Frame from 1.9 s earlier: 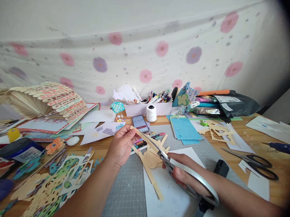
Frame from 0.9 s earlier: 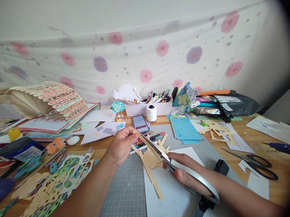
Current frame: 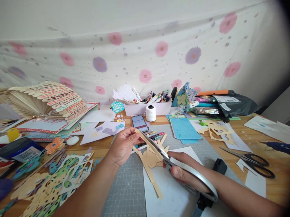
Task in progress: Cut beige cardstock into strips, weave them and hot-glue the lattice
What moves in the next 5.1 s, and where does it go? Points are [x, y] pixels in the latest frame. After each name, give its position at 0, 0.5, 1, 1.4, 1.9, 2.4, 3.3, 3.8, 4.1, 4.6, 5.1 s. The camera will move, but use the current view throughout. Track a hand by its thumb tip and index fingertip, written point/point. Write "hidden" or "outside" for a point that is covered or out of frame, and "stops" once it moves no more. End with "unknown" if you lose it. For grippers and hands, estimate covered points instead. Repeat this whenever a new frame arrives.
large silver scissors: [175, 165] [174, 164] [175, 164] [175, 164] [183, 136] [202, 132] [185, 131] [188, 133] stops
black utility knife: [211, 187] [211, 187] [211, 187] [211, 187] [211, 187] [211, 187] [211, 187] [211, 194] [226, 145] [232, 152] [232, 152]
beige cardstock strip: [149, 144] [150, 142] [149, 145] [149, 147] [151, 147] [153, 147] [150, 162] [154, 167] [157, 165] [176, 172] [176, 169]
beige cardstock strip: hidden hidden hidden hidden [155, 146] [160, 149] [155, 163] [162, 169] [166, 166] [189, 175] [179, 166]
left hand: [141, 133]/[140, 136] [138, 130]/[137, 133] [139, 132]/[136, 137] [143, 137]/[140, 141] [142, 135]/[141, 138] [144, 134]/[141, 137] [148, 149]/[145, 151] [153, 149]/[148, 152] [156, 148]/[151, 152] [171, 154]/[167, 156] [175, 160]/[168, 164]
right hand: [171, 170]/[167, 172] [176, 172]/[164, 169] [178, 172]/[165, 170] [176, 171]/[166, 171] [177, 139]/[175, 141] [198, 135]/[201, 131] [184, 136]/[182, 130] [218, 189]/[207, 178] [227, 154]/[226, 152] [181, 170]/[179, 168] [172, 169]/[179, 175]

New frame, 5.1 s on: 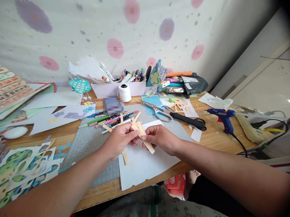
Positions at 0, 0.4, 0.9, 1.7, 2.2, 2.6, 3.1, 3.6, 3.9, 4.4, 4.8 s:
beige cardstock strip: [144, 138] [140, 142] [144, 153] [142, 152] stops
beige cardstock strip: [144, 133] [140, 143] [142, 149] [147, 149] stops
beige cardstock strip: hidden hidden hidden hidden [145, 127] [150, 127] [149, 122] [146, 121] [144, 120] stops
left hand: [142, 131]/[137, 136] [142, 136]/[136, 142] [142, 142]/[135, 147] [138, 165]/[143, 162] [138, 168]/[143, 163] [137, 167]/[143, 162] [136, 167]/[143, 164] [137, 169]/[143, 164] stops
right hand: [141, 138]/[146, 142] [148, 146]/[148, 145] [150, 153]/[151, 154] [148, 142]/[143, 129] [152, 134]/[149, 131] [158, 132]/[159, 133] [158, 127]/[156, 127] [150, 123]/[153, 122] [149, 123]/[150, 123] [150, 122]/[147, 120] [146, 123]/[140, 117]

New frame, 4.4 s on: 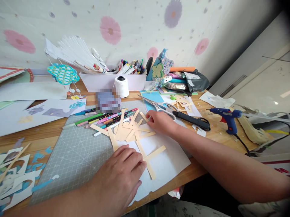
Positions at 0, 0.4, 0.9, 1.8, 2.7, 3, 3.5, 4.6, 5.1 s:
beige cardstock strip: [145, 118] [144, 117] [168, 151] [151, 159] stops
beige cardstock strip: hidden hidden hidden hidden hidden [137, 128] [139, 124] [137, 139] [137, 145]
left hand: [140, 178]/[146, 172] [140, 179]/[145, 171] [140, 177]/[146, 172] [141, 174]/[151, 168] stops
right hand: [151, 121]/[147, 119] [147, 122]/[139, 115] [159, 129]/[160, 127] [147, 143]/[147, 144] [147, 138]/[146, 139] [148, 131]/[146, 130] [152, 127]/[150, 130] [148, 132]/[149, 137] [145, 133]/[144, 139]

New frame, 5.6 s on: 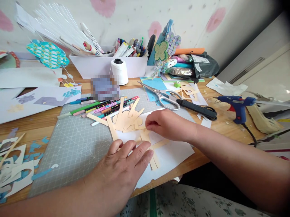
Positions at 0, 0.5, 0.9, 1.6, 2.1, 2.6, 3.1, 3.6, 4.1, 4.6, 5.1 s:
beige cardstock strip: [140, 139] [147, 143] [150, 142] [150, 143] [154, 140] stops
beige cardstock strip: hidden [148, 126] [148, 126] [148, 126] [143, 126] [148, 128] [156, 126] [158, 132] [161, 135] [155, 143] [156, 146]
left hand: [140, 168]/[151, 155] [139, 165]/[151, 154] [134, 161]/[152, 154] [141, 165]/[152, 155] [143, 167]/[152, 155] [139, 164]/[151, 154] stops
right hand: [150, 127]/[149, 132] [158, 136]/[156, 141] [162, 135]/[160, 140] [162, 136]/[163, 141] [150, 126]/[149, 128] [164, 126]/[162, 129] [173, 128]/[172, 131] [173, 135]/[172, 139] [171, 143]/[167, 138] [166, 155]/[153, 135] [166, 159]/[149, 138]

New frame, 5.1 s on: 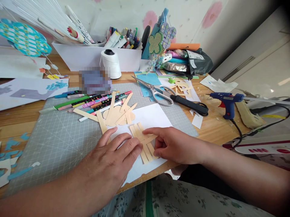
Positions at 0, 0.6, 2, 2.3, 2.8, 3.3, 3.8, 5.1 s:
beige cardstock strip: hidden hidden [145, 128] [148, 127] [148, 119] [137, 125] stops
left hand: [131, 160]/[143, 151] [135, 160]/[143, 149] [136, 162]/[146, 149] [137, 163]/[146, 148] [136, 165]/[147, 148] [135, 164]/[145, 148] [135, 165]/[145, 148] [135, 163]/[145, 149]
right hand: [157, 154]/[142, 134] [157, 152]/[141, 136] [158, 126]/[157, 130] [161, 127]/[161, 130] [161, 119]/[159, 122] [146, 123]/[144, 125] [143, 124]/[143, 126] [144, 124]/[138, 126]

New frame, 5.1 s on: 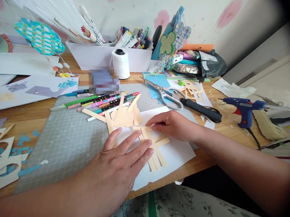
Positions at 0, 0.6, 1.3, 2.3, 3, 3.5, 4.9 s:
beige cardstock strip: [145, 128] [147, 136] [147, 140] [151, 138] [151, 137] [149, 138] [153, 136]
left hand: [142, 168]/[152, 154] [141, 168]/[151, 153] [140, 168]/[151, 153] [144, 171]/[151, 154] [148, 185]/[151, 154] [146, 181]/[149, 151] [138, 162]/[144, 154]
right hand: [152, 127]/[146, 129] [153, 131]/[150, 137] [154, 134]/[153, 139] [161, 133]/[157, 139] [159, 143]/[156, 139] [157, 145]/[153, 145] [170, 130]/[167, 128]

